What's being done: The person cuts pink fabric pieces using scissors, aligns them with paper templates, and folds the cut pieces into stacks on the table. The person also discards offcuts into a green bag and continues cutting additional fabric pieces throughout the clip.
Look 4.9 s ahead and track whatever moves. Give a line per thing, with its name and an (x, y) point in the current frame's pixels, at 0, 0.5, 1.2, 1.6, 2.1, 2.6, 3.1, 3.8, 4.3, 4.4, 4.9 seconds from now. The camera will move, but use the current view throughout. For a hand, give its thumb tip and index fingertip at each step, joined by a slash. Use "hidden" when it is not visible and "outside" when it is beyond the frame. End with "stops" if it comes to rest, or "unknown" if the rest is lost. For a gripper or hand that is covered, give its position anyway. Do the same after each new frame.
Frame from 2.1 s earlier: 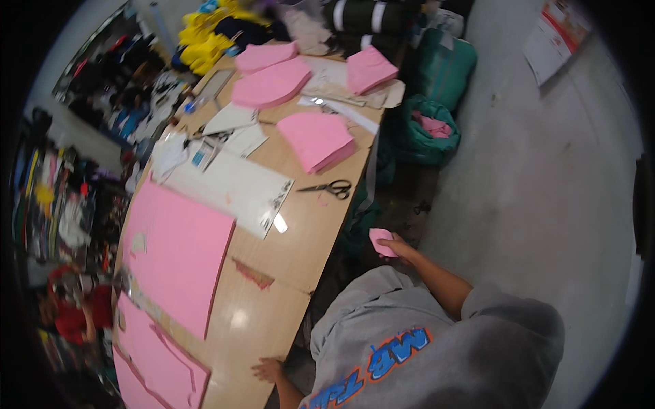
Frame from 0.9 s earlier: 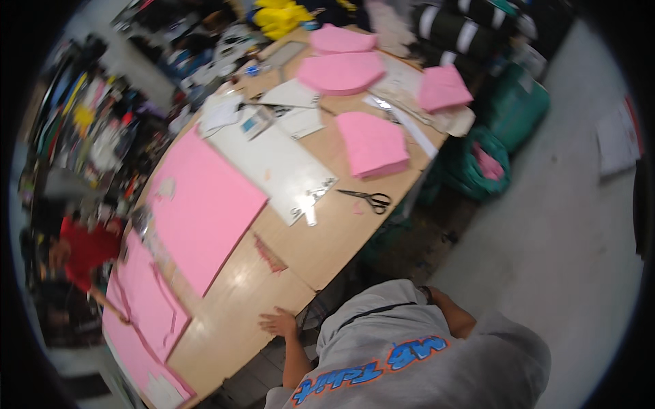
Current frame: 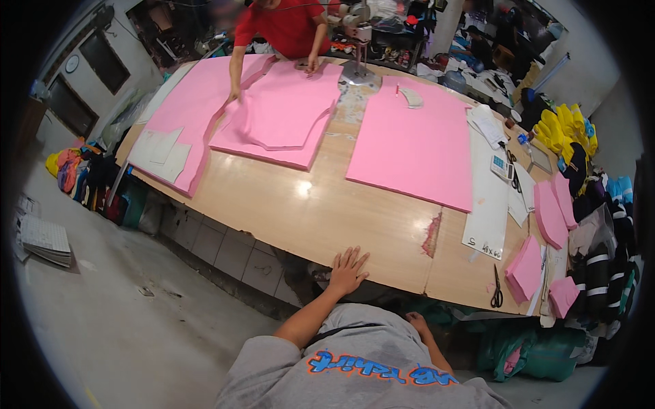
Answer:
left hand: (368, 274)/(367, 252) (342, 268)/(344, 248) (348, 266)/(341, 245) (348, 263)/(339, 243) (343, 261)/(333, 242) (350, 265)/(335, 243) (346, 288)/(333, 244) (344, 286)/(338, 248) (286, 232)/(288, 216) (268, 219)/(267, 203) (245, 194)/(241, 185)
right hand: (406, 315)/(406, 314) (533, 276)/(527, 263) (575, 372)/(584, 341) unknown

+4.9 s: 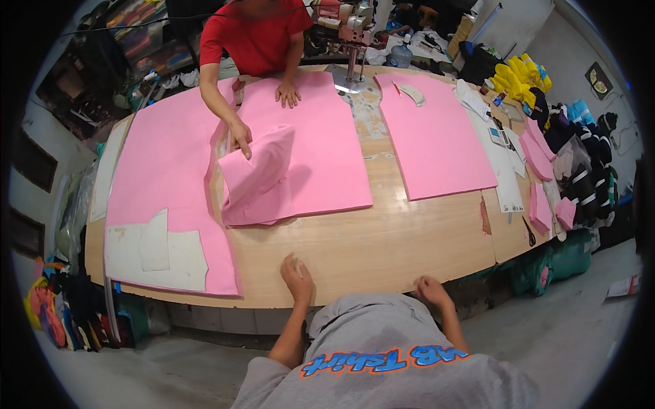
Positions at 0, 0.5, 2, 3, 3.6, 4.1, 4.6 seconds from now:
folded pink shirt body panels: (257, 179) (299, 255) (398, 251) (410, 249) (446, 243) stops
left hand: (302, 262)/(287, 254) (272, 247)/(259, 245) (374, 277)/(359, 264) (397, 262)/(387, 259) (565, 211)/(563, 215) (605, 195)/(604, 192) (551, 181)/(552, 180)
right hand: (415, 281)/(414, 284) (323, 234)/(332, 214) (446, 264)/(453, 260) (484, 290)/(481, 290) (537, 228)/(535, 226) (538, 180)/(538, 177) (529, 168)/(529, 166)

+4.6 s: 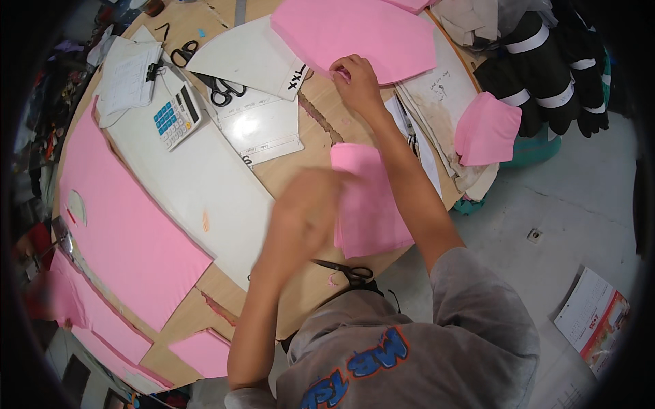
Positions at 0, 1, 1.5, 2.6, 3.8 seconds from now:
pink sleeve fabric pieces: (353, 36) (356, 46) (356, 47) (353, 44) (359, 53)
left hand: (340, 215)/(353, 197) (290, 168)/(285, 156) (290, 166)/(286, 155) (295, 154)/(293, 140) (329, 98)/(322, 76)

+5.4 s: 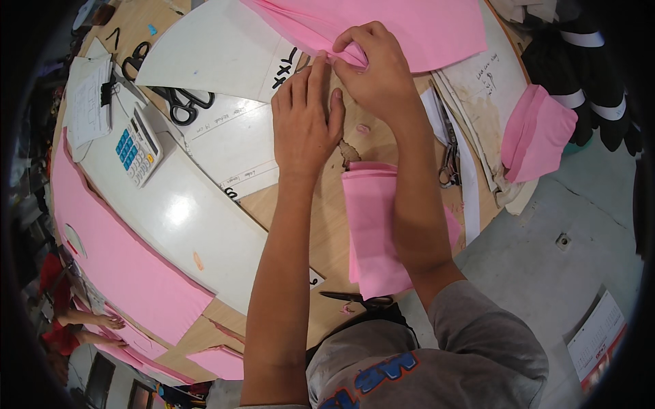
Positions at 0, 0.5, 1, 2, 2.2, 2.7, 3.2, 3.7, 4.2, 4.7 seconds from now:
left hand: (337, 92)/(322, 54) (337, 92)/(323, 59) (337, 92)/(325, 62) (336, 91)/(327, 59) (336, 91)/(327, 60) (336, 92)/(326, 60) (334, 91)/(327, 58) (335, 91)/(328, 59) (330, 92)/(318, 66) (324, 48)/(333, 63)

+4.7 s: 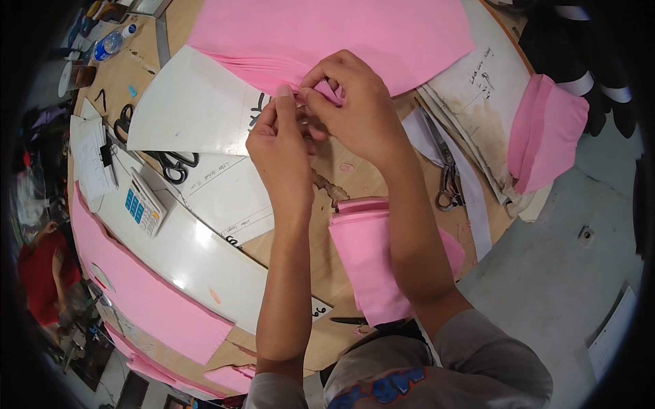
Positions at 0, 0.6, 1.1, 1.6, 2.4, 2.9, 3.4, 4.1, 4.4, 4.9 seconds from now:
pink sleeve fabric pieces: (336, 33) (318, 39) (314, 42) (317, 36) (316, 33) (333, 12) outside outside (287, 359) (283, 380)
left hand: (290, 89)/(307, 99) (286, 89)/(255, 83) (290, 93)/(264, 81) (289, 92)/(264, 78) (288, 94)/(266, 79) (288, 106)/(246, 82) (296, 331)/(285, 311) (287, 394)/(300, 369) (312, 367)/(319, 352) (308, 381)/(296, 368)
right hand: (308, 93)/(309, 85) (321, 93)/(308, 90) (323, 92)/(309, 91) (323, 93)/(310, 91) (323, 94)/(312, 95) (314, 88)/(310, 69) outside (250, 400)/(241, 381) (324, 320)/(322, 306) (343, 356)/(320, 363)

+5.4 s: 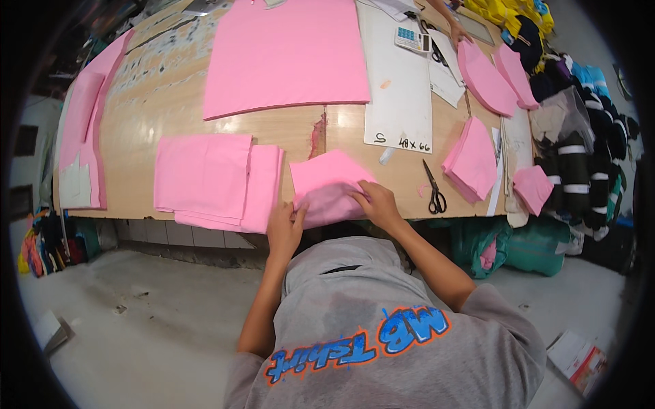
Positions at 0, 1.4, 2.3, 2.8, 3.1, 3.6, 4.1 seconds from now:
folded pink shirt body panels: (204, 177) (204, 177) (204, 177) (197, 180) (208, 173) (193, 172) (220, 175)
left hand: (304, 207)/(296, 210) (316, 201)/(305, 178) (293, 204)/(292, 191) (170, 202)/(160, 203) (174, 181)/(169, 179) (206, 186)/(198, 162) (213, 154)/(210, 138)
right hand: (352, 196)/(356, 189) (320, 183)/(316, 161) (345, 181)/(342, 160) (277, 177)/(283, 164) (258, 173)/(275, 166) (222, 166)/(241, 154) (244, 160)/(263, 154)

